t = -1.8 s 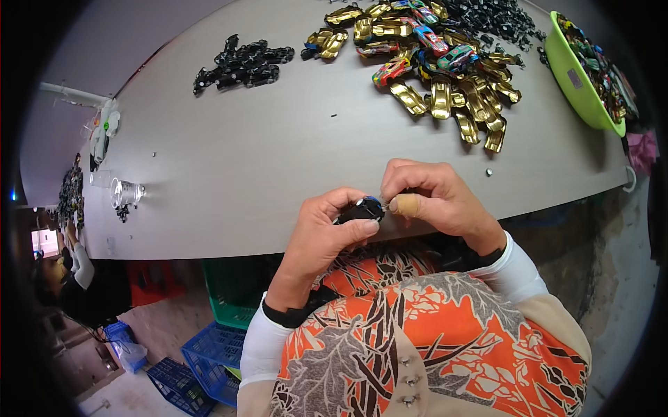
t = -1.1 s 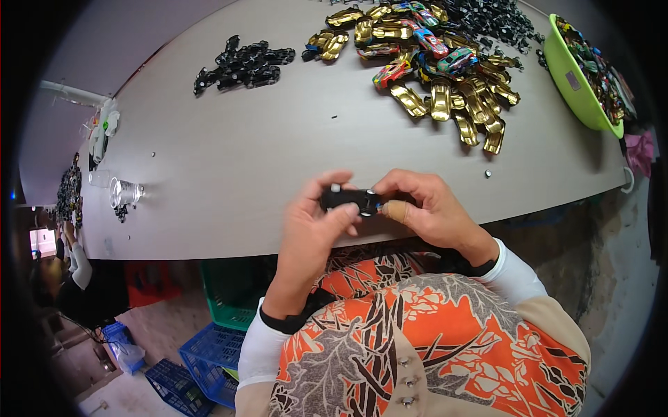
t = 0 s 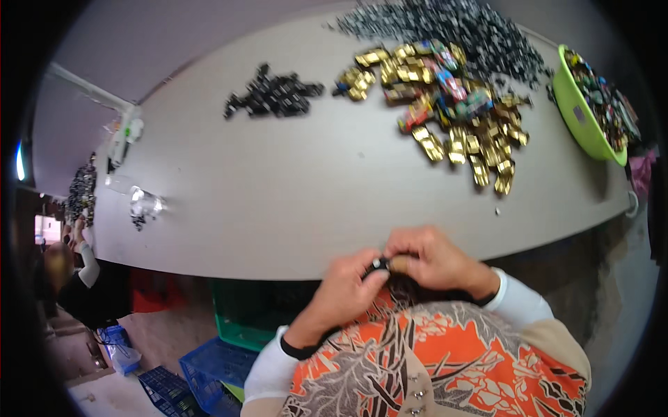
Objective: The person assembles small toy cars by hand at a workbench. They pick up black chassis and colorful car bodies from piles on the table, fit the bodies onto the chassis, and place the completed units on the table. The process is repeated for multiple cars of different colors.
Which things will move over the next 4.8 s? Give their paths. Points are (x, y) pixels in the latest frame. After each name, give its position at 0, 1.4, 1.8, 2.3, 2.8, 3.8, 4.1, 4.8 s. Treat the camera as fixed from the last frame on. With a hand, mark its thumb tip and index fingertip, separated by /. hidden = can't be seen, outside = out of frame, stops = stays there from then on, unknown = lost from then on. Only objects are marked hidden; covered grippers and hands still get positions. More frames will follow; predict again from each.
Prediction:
small metal prying tool: hidden (393, 198) (395, 188) (416, 173) (431, 158) hidden hidden hidden
bunch of black car chassis: (271, 97) (303, 154) (310, 165) (306, 171) (288, 159) (295, 160) stops
black car chassis: hidden (294, 77) (303, 88) (296, 116) stops
black car chassis: hidden (322, 91) (328, 103) (359, 137) (373, 150) (362, 224) (358, 228) (365, 236)
dark car body with yellow markings and gold interior: (428, 144) (428, 144) (428, 144) (428, 144) (421, 138) (401, 197) (414, 194) (432, 170)
left hand: (383, 274)/(385, 261) (323, 144)/(292, 118) (328, 111)/(317, 91) (332, 160)/(326, 146) (364, 158)/(362, 145) (355, 225)/(366, 208) (354, 225)/(361, 215) (362, 233)/(354, 224)
right hand: (391, 264)/(390, 259) (401, 202)/(397, 195) (403, 191)/(399, 184) (421, 175)/(416, 167) (427, 162)/(422, 148) (409, 201)/(407, 196) (419, 193)/(416, 182) (439, 174)/(439, 153)

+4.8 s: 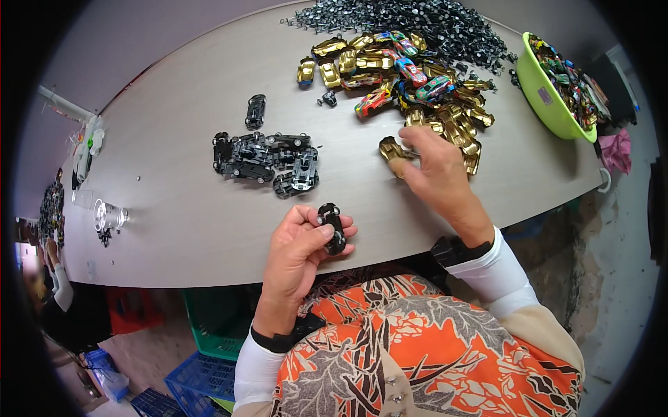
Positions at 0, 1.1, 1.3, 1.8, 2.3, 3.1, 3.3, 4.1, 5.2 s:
black car chassis: (332, 228) (343, 221) (323, 217) (336, 224) (338, 224) (343, 222) (346, 223) (360, 225) (354, 248)
dark car body with yellow markings and gold interior: (397, 156) (353, 212) (382, 193) (367, 210) (368, 209) (359, 219) (355, 222) (369, 226) (360, 243)
left hand: (328, 226)/(319, 218) (348, 216)/(341, 194) (320, 219)/(321, 187) (342, 230)/(328, 199) (346, 234)/(329, 201) (358, 243)/(348, 206) (359, 245)/(350, 203) (365, 237)/(359, 196) (371, 260)/(366, 245)
right hand: (404, 160)/(404, 139) (362, 230)/(363, 199) (388, 208)/(392, 167) (369, 230)/(375, 188) (373, 230)/(378, 193) (371, 235)/(371, 203) (370, 237)/(356, 215) (368, 233)/(364, 215) (373, 243)/(369, 237)

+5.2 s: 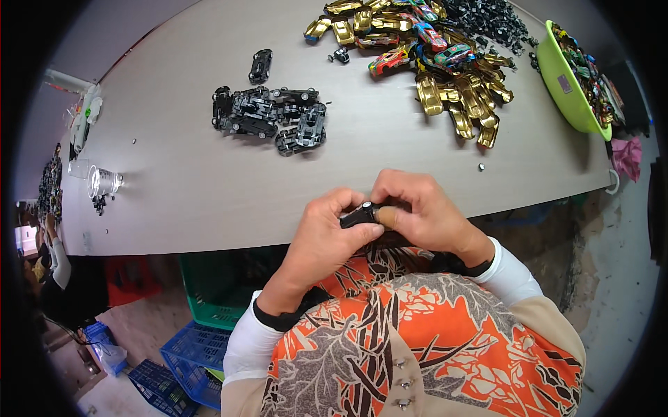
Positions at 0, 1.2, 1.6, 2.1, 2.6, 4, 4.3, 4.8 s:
small metal prying tool: hidden hidden (345, 224) (408, 119) (372, 163) hidden hidden hidden
black car chassis: (360, 215) (351, 227) (279, 272) hidden hidden hidden hidden hidden
dark car body with yellow markings and gold interior: (367, 210) (358, 221) (289, 266) hidden hidden hidden hidden hidden
black car chassis: (311, 125) (311, 125) (311, 125) (311, 125) (338, 179) (342, 189) (341, 183) (340, 189)
red, white and green car body with gold interior: (429, 95) (429, 95) (429, 95) (429, 95) (429, 95) (382, 123) (354, 161) (365, 173)
yellow car body with gold interior: hidden hidden hidden hidden (450, 91) (387, 93) (381, 96) (381, 96)
left hand: (378, 229)/(373, 212) (365, 237)/(366, 226) (291, 276)/(292, 260) (314, 143)/(297, 129) (335, 193)/(334, 161) (345, 191)/(348, 165) (342, 182)/(344, 159) (340, 194)/(345, 165)
right hand: (380, 211)/(377, 204) (372, 228)/(371, 220) (350, 229)/(340, 218) (408, 121)/(409, 116) (372, 174)/(370, 163) (397, 133)/(392, 119) (373, 175)/(368, 164) (357, 204)/(358, 164)

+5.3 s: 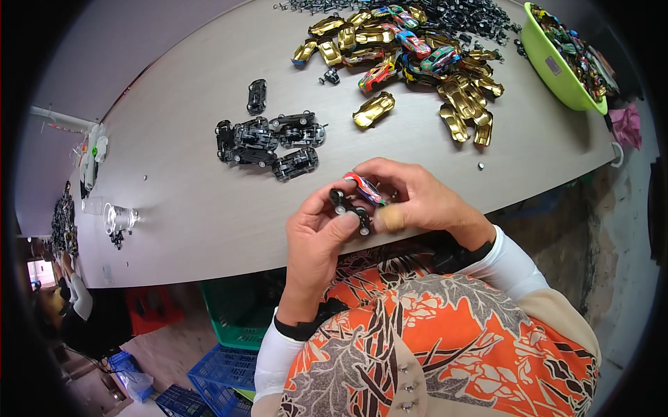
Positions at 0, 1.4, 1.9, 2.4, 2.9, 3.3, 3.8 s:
black car chassis: (350, 210) (343, 210) (344, 206) (351, 209) (357, 208) (370, 213) (364, 222)
red, white and green car body with gold interior: (366, 190) (391, 190) (377, 195) (361, 206) (364, 205) (376, 207) (370, 212)
left hand: (356, 217)/(350, 182) (335, 213)/(341, 178) (341, 214)/(331, 176) (360, 226)/(346, 185) (361, 217)/(358, 187) (367, 229)/(363, 192) (382, 232)/(383, 219)
right hand: (370, 222)/(353, 183) (390, 213)/(383, 178) (378, 213)/(368, 173) (372, 218)/(356, 194) (372, 217)/(359, 194) (382, 221)/(373, 202) (398, 215)/(394, 213)

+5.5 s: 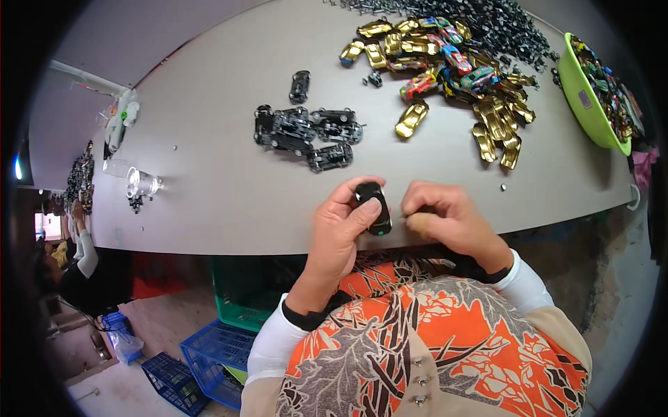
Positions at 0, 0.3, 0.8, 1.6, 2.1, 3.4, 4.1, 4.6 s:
black car chassis: (373, 207) (382, 220) (388, 224) hidden hidden hidden hidden hidden
red, white and green car body with gold interior: (377, 213) (386, 215) (391, 221) hidden hidden hidden hidden hidden
black car chassis: (330, 157) (330, 157) (330, 157) (330, 157) (338, 163) (359, 203) (385, 198) (380, 193)
yellow car body with gold interior: (411, 119) (411, 119) (411, 119) (411, 124) (423, 141) (386, 199) (431, 166) (402, 182)
left hand: (378, 202)/(378, 185) (391, 227)/(393, 213) (389, 232)/(390, 219) (283, 222)/(281, 209) (335, 178)/(341, 153) (367, 183)/(374, 183) (381, 208)/(386, 174) (389, 208)/(380, 173)
right hand: (413, 219)/(408, 217) (415, 212)/(409, 210) (402, 226)/(404, 220) (419, 125)/(414, 123) (435, 138)/(434, 128) (397, 179)/(389, 163) (427, 181)/(429, 151) (402, 196)/(401, 171)

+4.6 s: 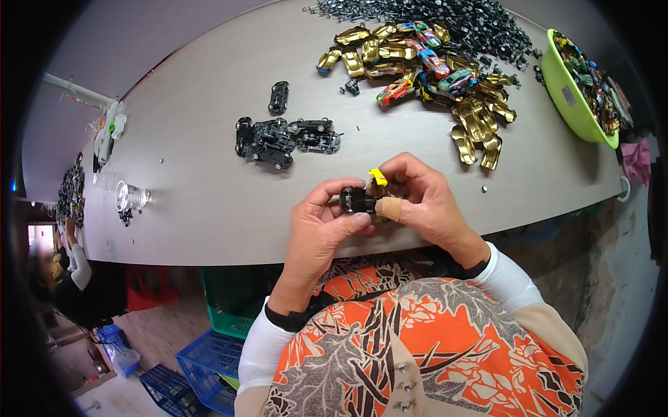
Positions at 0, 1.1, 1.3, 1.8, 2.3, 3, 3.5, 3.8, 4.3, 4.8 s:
black car chassis: (358, 201) (355, 206) (357, 205) (357, 208) (359, 209) (360, 221) (363, 221) (362, 225) (365, 230) (361, 234)
yellow car body with gold interior: (379, 190) (374, 199) (368, 203) (364, 207) (366, 206) (367, 219) (374, 220) (373, 226) (371, 235) (366, 240)
left hand: (368, 216)/(358, 181) (362, 224)/(351, 189) (364, 224)/(356, 189) (366, 226)/(360, 193) (365, 224)/(359, 190) (363, 221)/(365, 196) (362, 230)/(361, 213) (366, 235)/(365, 218) (360, 237)/(367, 225) (355, 241)/(363, 230)
right hand: (379, 204)/(379, 179) (380, 217)/(380, 191) (376, 223)/(370, 195) (372, 226)/(363, 201) (376, 225)/(368, 202) (373, 225)/(366, 210) (374, 224)/(378, 219) (376, 229)/(380, 223) (373, 236)/(380, 229) (371, 239)/(382, 234)

